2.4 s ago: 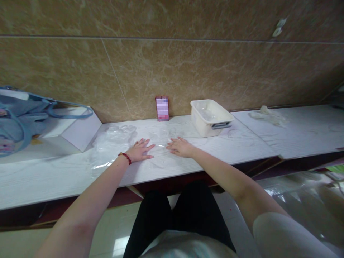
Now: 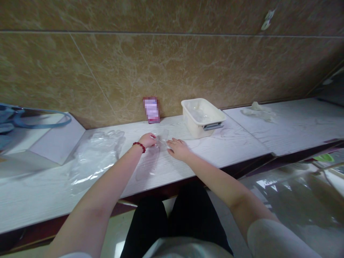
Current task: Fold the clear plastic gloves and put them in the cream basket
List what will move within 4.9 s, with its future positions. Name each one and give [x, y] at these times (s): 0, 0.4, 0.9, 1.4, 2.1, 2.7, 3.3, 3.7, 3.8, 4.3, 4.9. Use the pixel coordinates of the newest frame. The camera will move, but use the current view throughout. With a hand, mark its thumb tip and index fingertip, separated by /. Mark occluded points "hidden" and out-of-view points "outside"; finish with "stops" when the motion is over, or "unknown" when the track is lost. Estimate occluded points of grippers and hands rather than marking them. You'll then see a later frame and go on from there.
clear plastic glove: [158, 152] [158, 152] [159, 154] [159, 154] [155, 155] [155, 155] [155, 155] [156, 150] [156, 148] [154, 141] [155, 140]
left hand: [156, 144]/[157, 139] [156, 143]/[158, 140] [165, 149]/[168, 143] [166, 152]/[167, 142] [141, 178]/[144, 176] [141, 182]/[144, 179] [142, 174]/[144, 172] [144, 148]/[143, 149] [144, 145]/[143, 146] [140, 135]/[136, 131] [145, 145]/[143, 139]
right hand: [168, 150]/[166, 143] [167, 150]/[166, 143] [167, 151]/[167, 144] [169, 156]/[169, 146] [174, 177]/[171, 165] [169, 153]/[169, 145] [170, 160]/[167, 150] [172, 167]/[167, 151] [170, 160]/[168, 150] [167, 139]/[169, 141] [168, 140]/[169, 140]

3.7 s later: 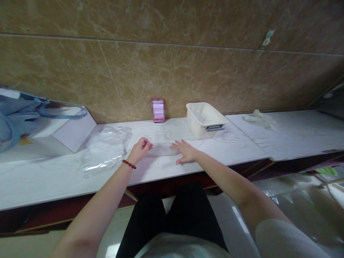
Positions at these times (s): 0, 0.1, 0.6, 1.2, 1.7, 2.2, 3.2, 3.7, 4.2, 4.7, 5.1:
clear plastic glove: [161, 146] [161, 144] [159, 139] [160, 138] [160, 137] [160, 139] [163, 139] [166, 133] [161, 137] [162, 141] [163, 141]
left hand: [151, 143]/[149, 144] [151, 140]/[149, 141] [147, 132]/[143, 128] [150, 141]/[148, 136] [154, 139]/[154, 134] [160, 142]/[154, 135] [165, 147]/[162, 139] [159, 131]/[162, 130] [153, 133]/[158, 130] [153, 137]/[153, 135] [155, 136]/[156, 136]
right hand: [175, 162]/[170, 148] [173, 155]/[171, 147] [172, 137]/[172, 140] [172, 138]/[173, 138] [172, 138]/[173, 134] [164, 139]/[163, 134] [173, 145]/[171, 142] [176, 128]/[174, 126] [167, 133]/[165, 132] [170, 133]/[170, 133] [171, 134]/[172, 133]

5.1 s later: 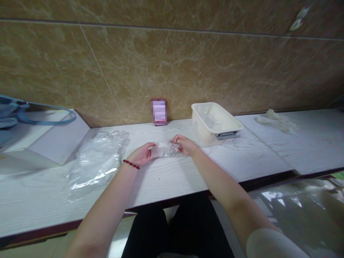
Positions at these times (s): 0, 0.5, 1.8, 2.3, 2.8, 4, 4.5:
clear plastic glove: [164, 149] [162, 141] [165, 142] [216, 108] [219, 122] [211, 123] [213, 121]
left hand: [155, 145]/[156, 145] [156, 145]/[154, 138] [157, 151]/[155, 133] [160, 148]/[158, 137] [160, 145]/[159, 136] [161, 145]/[162, 142] [160, 147]/[163, 144]
right hand: [174, 141]/[175, 140] [170, 145]/[172, 135] [174, 138]/[175, 138] [224, 98]/[226, 99] [216, 116]/[216, 114] [211, 125]/[209, 124] [214, 126]/[213, 124]

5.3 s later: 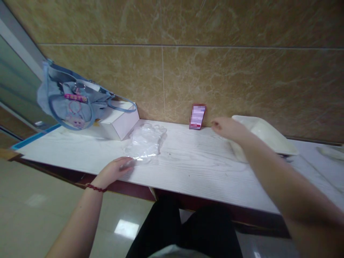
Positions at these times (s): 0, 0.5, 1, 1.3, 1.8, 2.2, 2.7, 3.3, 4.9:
clear plastic glove: [146, 142] [146, 142] [145, 145] [145, 144] [145, 144] [146, 144] [146, 145] [146, 148] [189, 141]
left hand: [132, 168]/[133, 160] [134, 163]/[136, 162] [135, 162]/[137, 161] [130, 161]/[131, 159] [128, 159]/[129, 156] [129, 159]/[129, 157] [129, 160]/[127, 159] [129, 163]/[129, 162] [114, 143]/[111, 143]
right hand: [212, 129]/[209, 125] [151, 166]/[149, 158] [151, 157]/[150, 157] [153, 156]/[151, 156] [156, 155]/[155, 155] [158, 154]/[157, 154] [158, 155]/[158, 155] [159, 161]/[161, 160] [210, 132]/[213, 134]

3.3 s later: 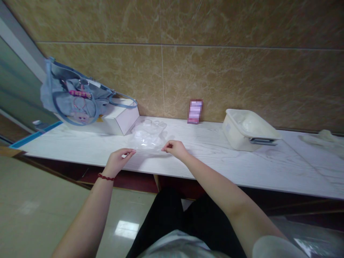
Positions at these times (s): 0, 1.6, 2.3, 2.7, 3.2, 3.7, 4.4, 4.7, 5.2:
clear plastic glove: [149, 140] [188, 133] [189, 138] [197, 123] [194, 134] [197, 144] [192, 147] [192, 146] [190, 146]
left hand: [135, 153]/[134, 153] [118, 137]/[115, 137] [187, 124]/[184, 124] [190, 99]/[190, 101] [189, 140]/[190, 140] [186, 161]/[188, 158] [173, 141]/[174, 136] unknown
right hand: [162, 150]/[164, 150] [208, 122]/[210, 124] [207, 116]/[211, 117] [208, 102]/[211, 103] [209, 141]/[210, 141] [208, 161]/[206, 160] [209, 163]/[208, 163] [208, 155]/[207, 154] [188, 148]/[185, 149]

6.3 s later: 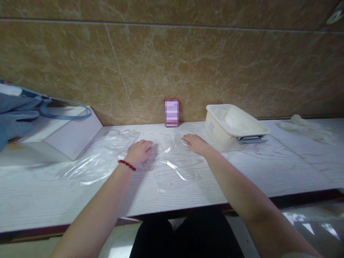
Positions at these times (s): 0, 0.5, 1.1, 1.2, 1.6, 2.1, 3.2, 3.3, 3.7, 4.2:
left hand: [152, 149]/[153, 145] [154, 146]/[154, 141] [149, 158]/[147, 161] [149, 155]/[149, 158] [152, 160]/[152, 158] [154, 162]/[153, 163] [153, 144]/[156, 146] [153, 146]/[155, 146] [156, 161]/[158, 154] [159, 166]/[159, 154]
right hand: [188, 142]/[181, 139] [180, 148]/[176, 142] [167, 170]/[162, 166] [167, 168]/[162, 164] [167, 165]/[162, 164] [167, 167]/[163, 165] [169, 158]/[163, 159] [170, 157]/[164, 158] [171, 157]/[164, 159] [172, 154]/[166, 156]

